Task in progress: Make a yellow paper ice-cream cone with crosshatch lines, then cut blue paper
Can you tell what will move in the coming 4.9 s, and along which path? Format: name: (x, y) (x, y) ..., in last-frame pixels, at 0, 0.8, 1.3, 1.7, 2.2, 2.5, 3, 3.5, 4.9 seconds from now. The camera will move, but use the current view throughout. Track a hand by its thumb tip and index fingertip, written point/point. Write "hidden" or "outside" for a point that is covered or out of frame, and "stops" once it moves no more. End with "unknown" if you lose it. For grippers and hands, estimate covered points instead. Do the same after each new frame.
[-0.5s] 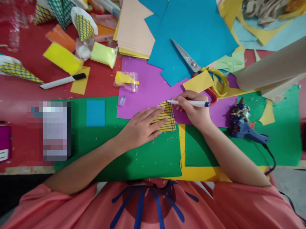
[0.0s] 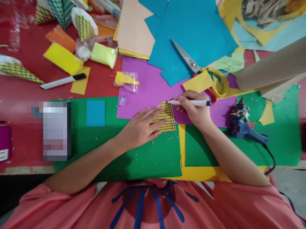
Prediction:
yellow crosshatched paper piece: (165, 118) (164, 113) (164, 113) (164, 113) (161, 109) (161, 109) (161, 109) (158, 106) (158, 106)
white marker with blue end: (189, 102) (190, 103) (187, 104) (191, 104) (187, 105) (185, 105) (187, 106) (187, 106) (188, 109)
right hand: (179, 97)/(178, 104) (179, 96)/(178, 104) (176, 98)/(175, 105) (179, 99)/(178, 106) (174, 100)/(173, 106) (172, 101)/(172, 105) (175, 103)/(175, 109) (174, 101)/(173, 107) (177, 108)/(178, 116)

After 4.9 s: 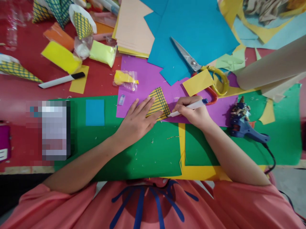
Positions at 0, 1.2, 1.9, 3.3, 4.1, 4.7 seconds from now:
yellow crosshatched paper piece: (158, 106) (166, 120) (163, 113) (162, 108) stops
white marker with blue end: (188, 108) (189, 102) (190, 102) (185, 105) (190, 106) (189, 108)
left hand: (154, 121)/(162, 113) (159, 131)/(167, 118) (157, 125)/(164, 111) (156, 122)/(162, 108) (155, 123)/(163, 111) (155, 124)/(164, 115)
right hand: (177, 107)/(178, 115) (178, 97)/(175, 103) (179, 96)/(176, 102) (173, 100)/(173, 106) (179, 103)/(177, 110) (178, 107)/(179, 114)

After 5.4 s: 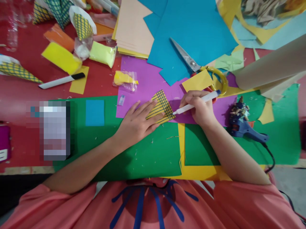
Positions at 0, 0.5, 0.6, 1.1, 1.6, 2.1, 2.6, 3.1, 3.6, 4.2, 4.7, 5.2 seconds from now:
yellow crosshatched paper piece: (161, 108) (163, 111) (164, 110) (168, 114) (168, 117) (168, 118) (168, 118) (168, 118) (166, 112) (166, 111) (164, 104) (165, 105)
white marker with blue end: (196, 103) (199, 96) (199, 95) (193, 105) (189, 105) (186, 104) (185, 105) (188, 105) (185, 107) (186, 107) (184, 107) (183, 108)
left hand: (156, 125)/(163, 114) (157, 125)/(158, 110) (158, 128)/(158, 111) (160, 133)/(166, 118) (155, 130)/(164, 120) (156, 126)/(161, 119) (156, 126)/(162, 119) (156, 126)/(162, 118) (155, 123)/(161, 113) (155, 123)/(161, 113) (155, 121)/(159, 107) (154, 121)/(159, 107)
right hand: (184, 99)/(181, 108) (199, 83)/(185, 94) (201, 82)/(185, 91) (180, 102)/(174, 97) (176, 100)/(170, 101) (172, 99)/(170, 104) (170, 101)/(170, 106) (173, 103)/(174, 110) (169, 102)/(170, 107) (171, 106)/(172, 113) (170, 104)/(170, 110) (168, 105)/(169, 112)

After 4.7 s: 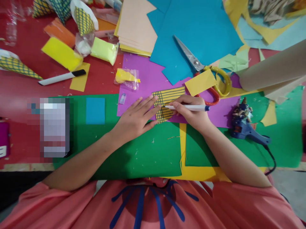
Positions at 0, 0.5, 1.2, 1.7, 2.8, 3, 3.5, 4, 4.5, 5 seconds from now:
yellow crosshatched paper piece: (166, 104) (167, 104) (167, 104) (167, 104) (167, 104) (166, 110) (164, 115) stops
white marker with blue end: (187, 107) (186, 108) (189, 111) (187, 111) (194, 105) (205, 99) (185, 101) (182, 102) (183, 103) (184, 105)
left hand: (156, 121)/(161, 106) (155, 120)/(161, 107) (155, 120)/(163, 109) (155, 121)/(164, 110) (154, 120)/(161, 112) (155, 121)/(159, 115) (155, 122)/(160, 115) (155, 124)/(162, 115) (154, 124)/(161, 114) (155, 124)/(160, 112)
right hand: (172, 104)/(172, 110) (170, 105)/(171, 112) (173, 108)/(174, 115) (171, 111)/(176, 118) (202, 91)/(183, 78) (214, 87)/(186, 88) (170, 98)/(167, 97) (169, 98)/(168, 102) (168, 100)/(168, 104) (167, 103)/(168, 107)

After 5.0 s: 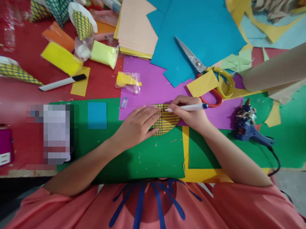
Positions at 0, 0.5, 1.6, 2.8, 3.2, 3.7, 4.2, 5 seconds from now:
yellow crosshatched paper piece: (165, 118) (164, 114) (164, 113) (161, 104) (161, 104) (161, 104) (164, 119) (164, 119)
white marker with blue end: (186, 108) (187, 110) (187, 111) (187, 112) (184, 113) (185, 115) (191, 107) (184, 107)
left hand: (157, 128)/(162, 115) (154, 123)/(161, 111) (155, 124)/(160, 112) (153, 120)/(156, 105) (153, 120)/(156, 105) (153, 120)/(157, 105) (155, 129)/(165, 119) (155, 129)/(164, 120)
right hand: (170, 106)/(171, 110) (170, 106)/(172, 111) (170, 109)/(174, 116) (170, 108)/(173, 116) (167, 111)/(171, 118) (167, 115)/(175, 123) (175, 102)/(174, 108) (168, 104)/(170, 108)

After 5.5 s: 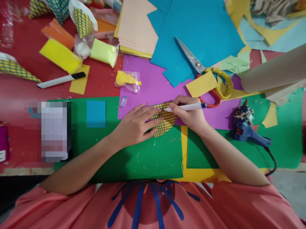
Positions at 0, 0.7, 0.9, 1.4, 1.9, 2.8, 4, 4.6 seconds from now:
yellow crosshatched paper piece: (163, 118) (162, 114) (161, 111) (162, 111) (161, 110) (160, 106) (165, 122) (165, 122)
white marker with blue end: (185, 107) (192, 105) (189, 110) (185, 108) (185, 110) (184, 113) (191, 104) (189, 104)
left hand: (155, 128)/(163, 119) (154, 124)/(160, 112) (153, 123)/(161, 111) (154, 123)/(160, 110) (154, 123)/(161, 110) (152, 121)/(162, 110) (155, 131)/(166, 122) (155, 131)/(165, 122)
right hand: (169, 105)/(173, 112) (178, 99)/(174, 108) (168, 106)/(169, 109) (166, 105)/(170, 114) (167, 110)/(174, 119) (165, 112)/(174, 121) (171, 99)/(178, 108) (171, 102)/(179, 110)

